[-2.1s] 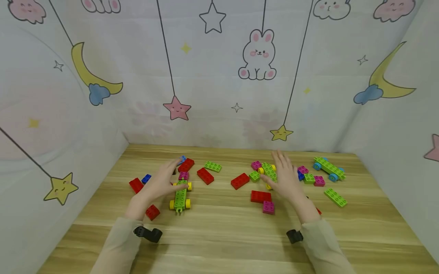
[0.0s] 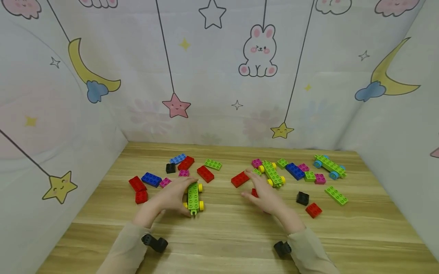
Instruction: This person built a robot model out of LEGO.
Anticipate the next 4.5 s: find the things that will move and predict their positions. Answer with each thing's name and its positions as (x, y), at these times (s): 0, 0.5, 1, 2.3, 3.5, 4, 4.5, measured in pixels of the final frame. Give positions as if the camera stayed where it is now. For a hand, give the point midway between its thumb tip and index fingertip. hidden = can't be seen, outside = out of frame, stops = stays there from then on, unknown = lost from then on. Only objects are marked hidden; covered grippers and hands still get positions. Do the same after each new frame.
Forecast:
green LEGO car base with yellow wheels: (193, 198) (207, 204) (209, 204) (209, 206) (217, 207) (221, 209) (221, 209)
left hand: (193, 195) (206, 201) (209, 201) (206, 195) (209, 204) (213, 206) (207, 204)
right hand: (239, 181) (226, 191) (218, 198) (210, 209) (218, 209) (223, 209) (227, 207)

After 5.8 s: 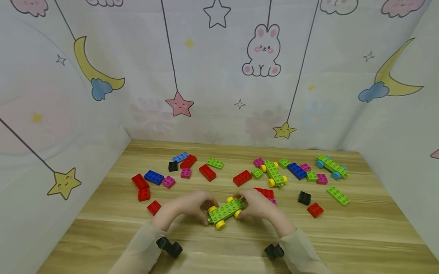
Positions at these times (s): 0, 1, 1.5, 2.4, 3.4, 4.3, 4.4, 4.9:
left hand: (210, 214) (215, 219) (216, 220) (185, 181) (168, 179) (170, 181) (170, 182) (174, 181)

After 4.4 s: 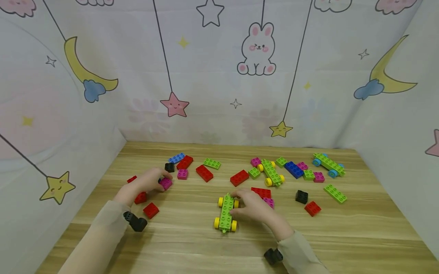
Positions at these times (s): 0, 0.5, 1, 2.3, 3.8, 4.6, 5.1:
magenta square LEGO brick: (165, 183) (170, 182) (186, 180) (222, 195) (226, 202) stops
left hand: (166, 184) (170, 182) (187, 180) (223, 193) (222, 198) (221, 201) (220, 201)

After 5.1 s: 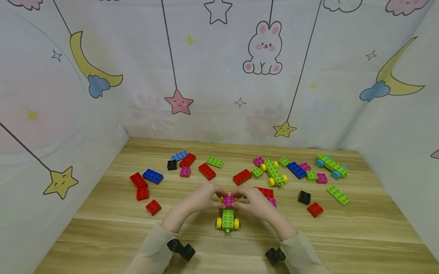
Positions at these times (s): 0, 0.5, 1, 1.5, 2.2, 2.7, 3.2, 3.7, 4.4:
right hand: (227, 198) (226, 199) (226, 200) (226, 200) (226, 200) (226, 200) (226, 199) (226, 199) (269, 179)

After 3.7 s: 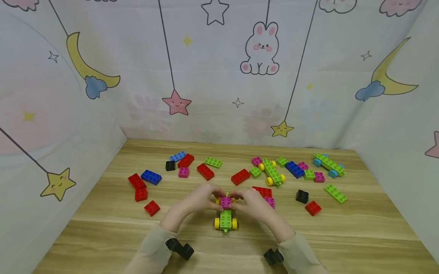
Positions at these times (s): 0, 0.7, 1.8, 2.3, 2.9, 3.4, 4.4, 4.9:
right hand: (225, 199) (267, 178) (326, 183) (327, 191) (328, 193) (327, 192) stops

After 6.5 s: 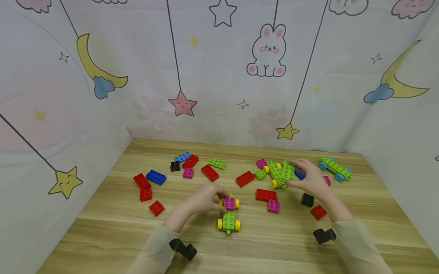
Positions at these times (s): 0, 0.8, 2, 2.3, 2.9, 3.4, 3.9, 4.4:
flat green rectangular LEGO plate: (288, 170) (248, 188) (231, 206) stops
right hand: (281, 170) (241, 187) (223, 203) stops

